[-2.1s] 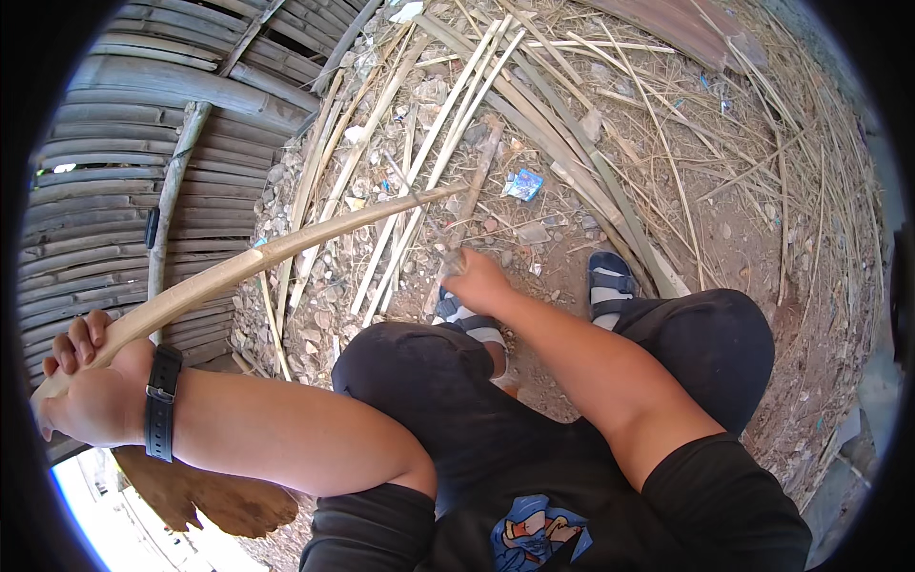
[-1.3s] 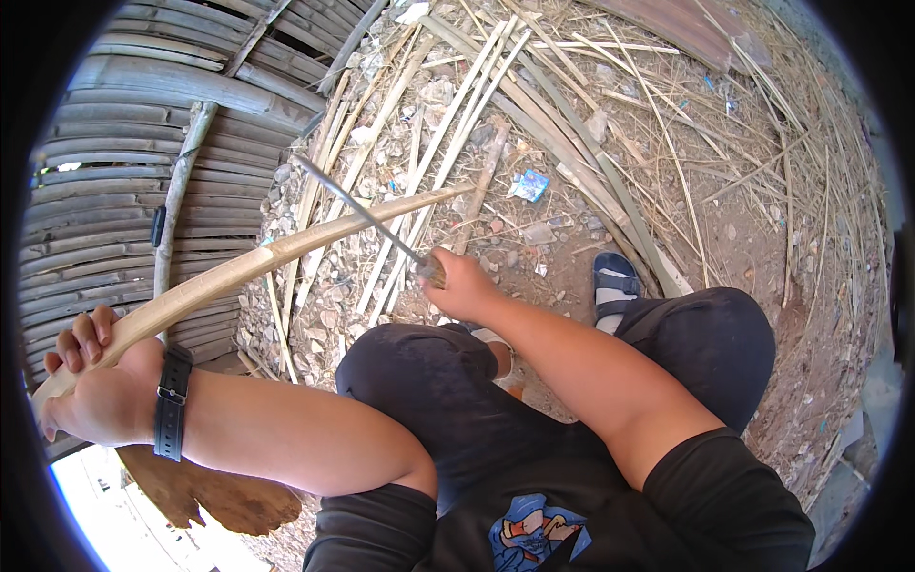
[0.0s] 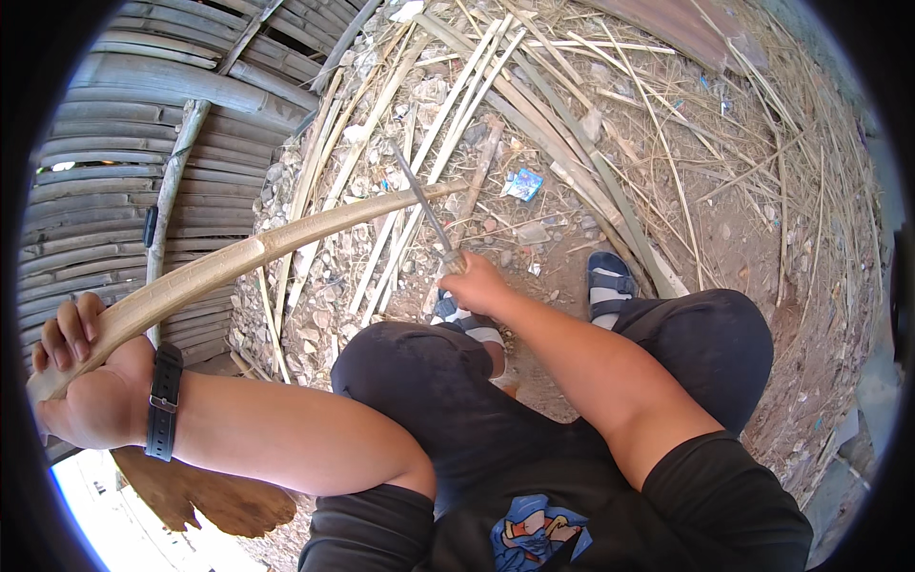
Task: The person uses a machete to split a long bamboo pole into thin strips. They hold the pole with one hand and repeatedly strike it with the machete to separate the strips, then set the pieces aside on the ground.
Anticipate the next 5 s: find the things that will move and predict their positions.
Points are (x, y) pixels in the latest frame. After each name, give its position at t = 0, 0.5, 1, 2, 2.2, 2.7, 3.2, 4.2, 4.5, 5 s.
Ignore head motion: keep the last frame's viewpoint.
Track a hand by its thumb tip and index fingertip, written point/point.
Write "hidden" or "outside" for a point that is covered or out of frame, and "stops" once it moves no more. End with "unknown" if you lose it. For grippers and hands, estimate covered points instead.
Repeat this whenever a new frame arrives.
machete: (427, 209) (412, 197) (437, 202) (460, 215) (365, 207) (394, 204) (427, 217) (474, 231) (395, 207) (356, 212)
right hand: (442, 281)/(451, 272) (432, 267)/(443, 247) (454, 265)/(462, 255) (476, 273)/(484, 257) (417, 272)/(422, 247) (415, 271)/(430, 254) (429, 285)/(448, 275) (479, 291)/(485, 288) (414, 278)/(425, 261) (401, 288)/(412, 264)

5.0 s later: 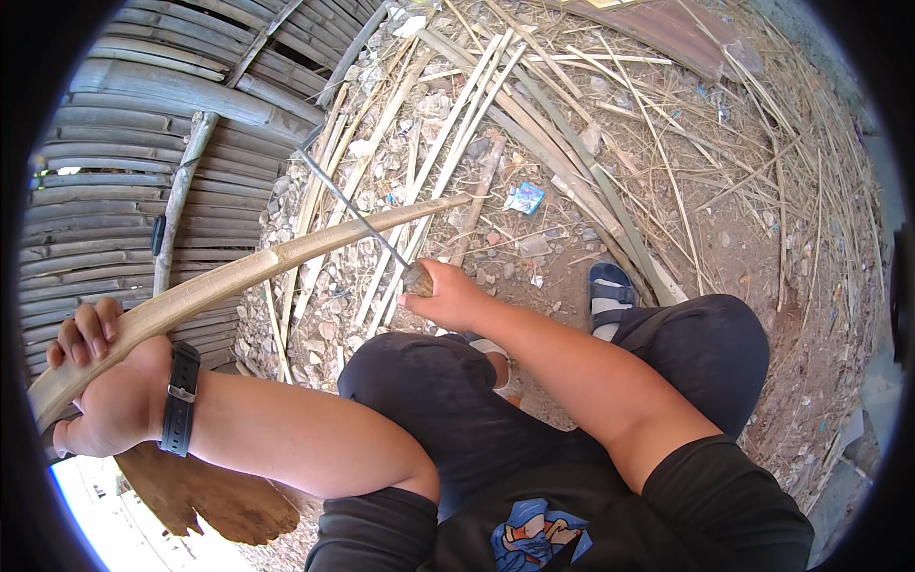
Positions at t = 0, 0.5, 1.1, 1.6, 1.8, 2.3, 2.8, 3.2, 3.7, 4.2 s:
long bamboo strip: (272, 260) (274, 254) (275, 255) (273, 257) (272, 255) (276, 254) (277, 253) (278, 256) (289, 253) (288, 250)
machete: (366, 223) (387, 223) (365, 215) (383, 218) (449, 235) (427, 224) (415, 223) (317, 228) (333, 212) (331, 209)
right hand: (409, 298)/(420, 274) (428, 293)/(439, 270) (406, 291)/(414, 270) (419, 290)/(432, 273) (462, 294)/(476, 280) (447, 288)/(453, 275) (442, 292)/(451, 276) (382, 300)/(387, 274) (389, 293)/(395, 262) (394, 290)/(397, 262)

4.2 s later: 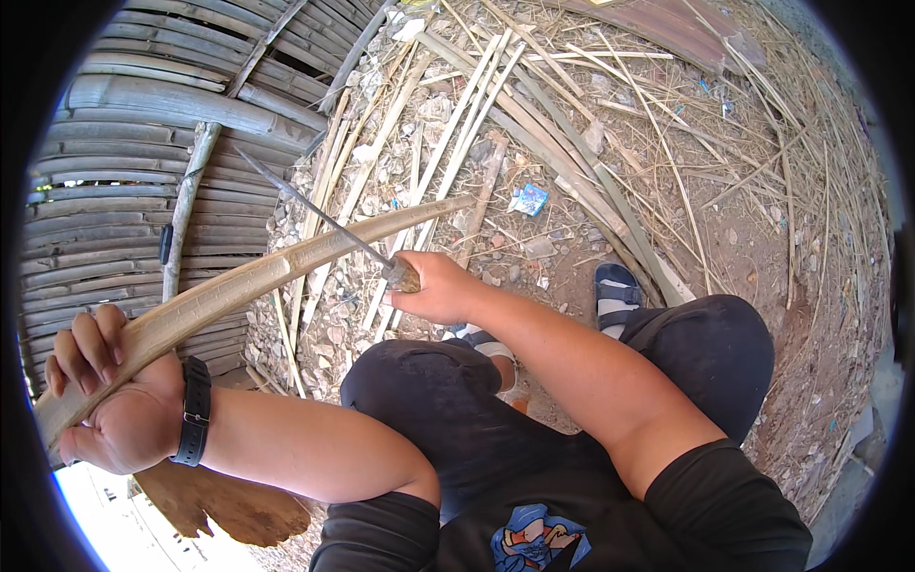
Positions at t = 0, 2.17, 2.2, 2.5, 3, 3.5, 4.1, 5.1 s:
machete: (329, 220) (462, 229) (450, 221) (413, 206) (371, 225) (346, 230) (395, 231) (365, 229)
right hand: (394, 299)/(397, 270) (473, 284)/(481, 265) (467, 286)/(475, 266) (444, 276)/(454, 256) (421, 292)/(428, 270) (405, 301)/(405, 276) (435, 297)/(446, 270) (410, 298)/(417, 274)

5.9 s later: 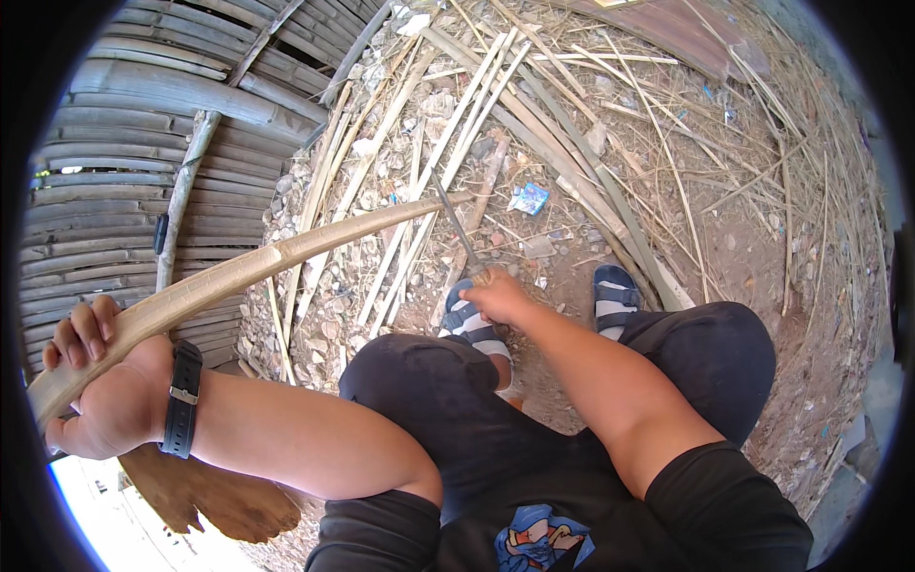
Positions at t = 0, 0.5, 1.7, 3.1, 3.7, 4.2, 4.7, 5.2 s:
machete: (457, 229) (433, 223) (450, 228) (439, 216) (436, 219) (478, 236) (475, 232) (480, 238)
right hand: (466, 293)/(478, 288) (459, 296)/(470, 279) (458, 294)/(471, 293) (444, 288)/(454, 275) (451, 292)/(460, 274) (484, 296)/(491, 282) (481, 291)/(491, 276) (491, 299)/(501, 286)

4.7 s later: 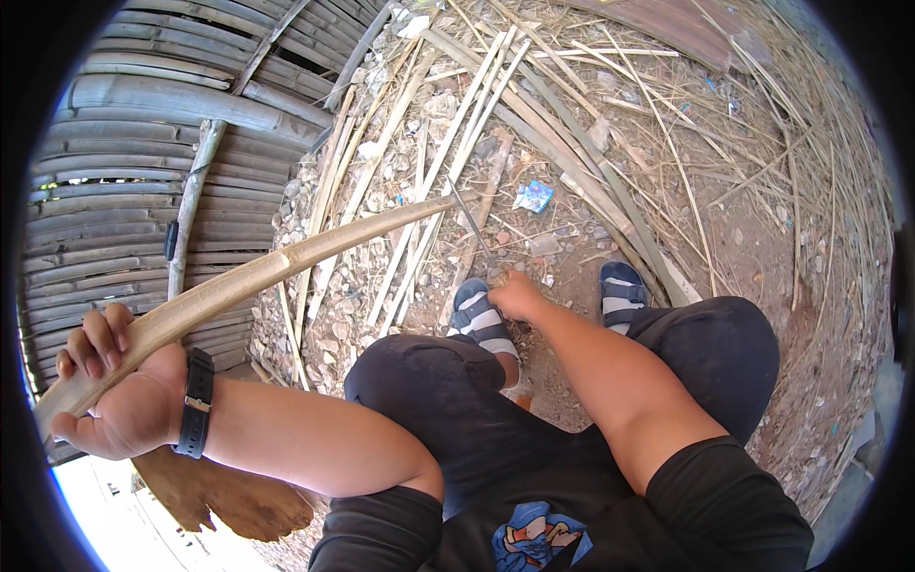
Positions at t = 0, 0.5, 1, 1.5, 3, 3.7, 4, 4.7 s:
long bamboo strip: (282, 263) (280, 263) (281, 261) (282, 275) (316, 256) (309, 264) (300, 266) (319, 262)
machete: (476, 233) (482, 239) (454, 228) (421, 213) (429, 210) (382, 198) (465, 211) (510, 225)
left hand: (61, 417)/(73, 365) (61, 400)/(75, 363) (61, 399)/(73, 362) (62, 440)/(71, 426) (89, 465)/(90, 421) (99, 461)/(104, 414) (98, 456)/(103, 416) (97, 466)/(105, 428)
right hand: (484, 292)/(494, 276) (494, 299)/(504, 285) (464, 290)/(471, 276) (449, 281)/(462, 260) (458, 278)/(470, 257) (440, 270)/(438, 247) (480, 277)/(483, 260) (502, 277)/(513, 270)

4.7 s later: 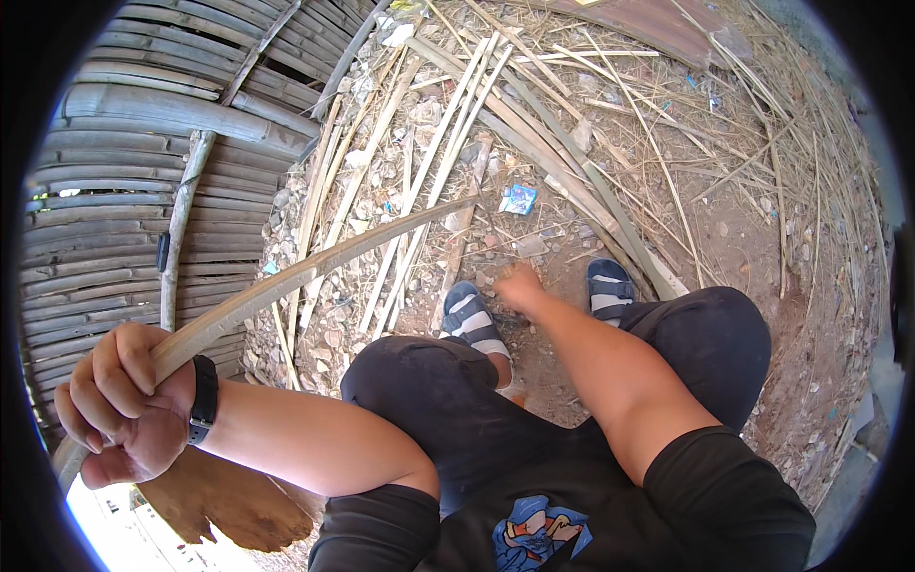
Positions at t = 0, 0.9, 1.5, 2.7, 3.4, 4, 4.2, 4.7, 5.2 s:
long bamboo strip: (310, 267) (279, 261) (279, 266) (135, 407) (176, 356) (191, 285) (189, 282) (180, 286) (148, 330)
machete: (493, 229) (440, 221) (344, 222) (378, 220) (372, 238) (381, 231) (389, 229) (370, 231) (361, 241)
left hand: (97, 473)/(104, 436) (79, 435)/(81, 355) (78, 431)/(80, 355) unknown
right hand: (488, 280)/(499, 273) (454, 289)/(459, 276) (400, 289)/(412, 266) (448, 357)/(458, 314) (443, 347)/(449, 300) (452, 328)/(460, 290) (450, 328)/(459, 291) (451, 338)/(454, 296) (455, 335)/(457, 295)

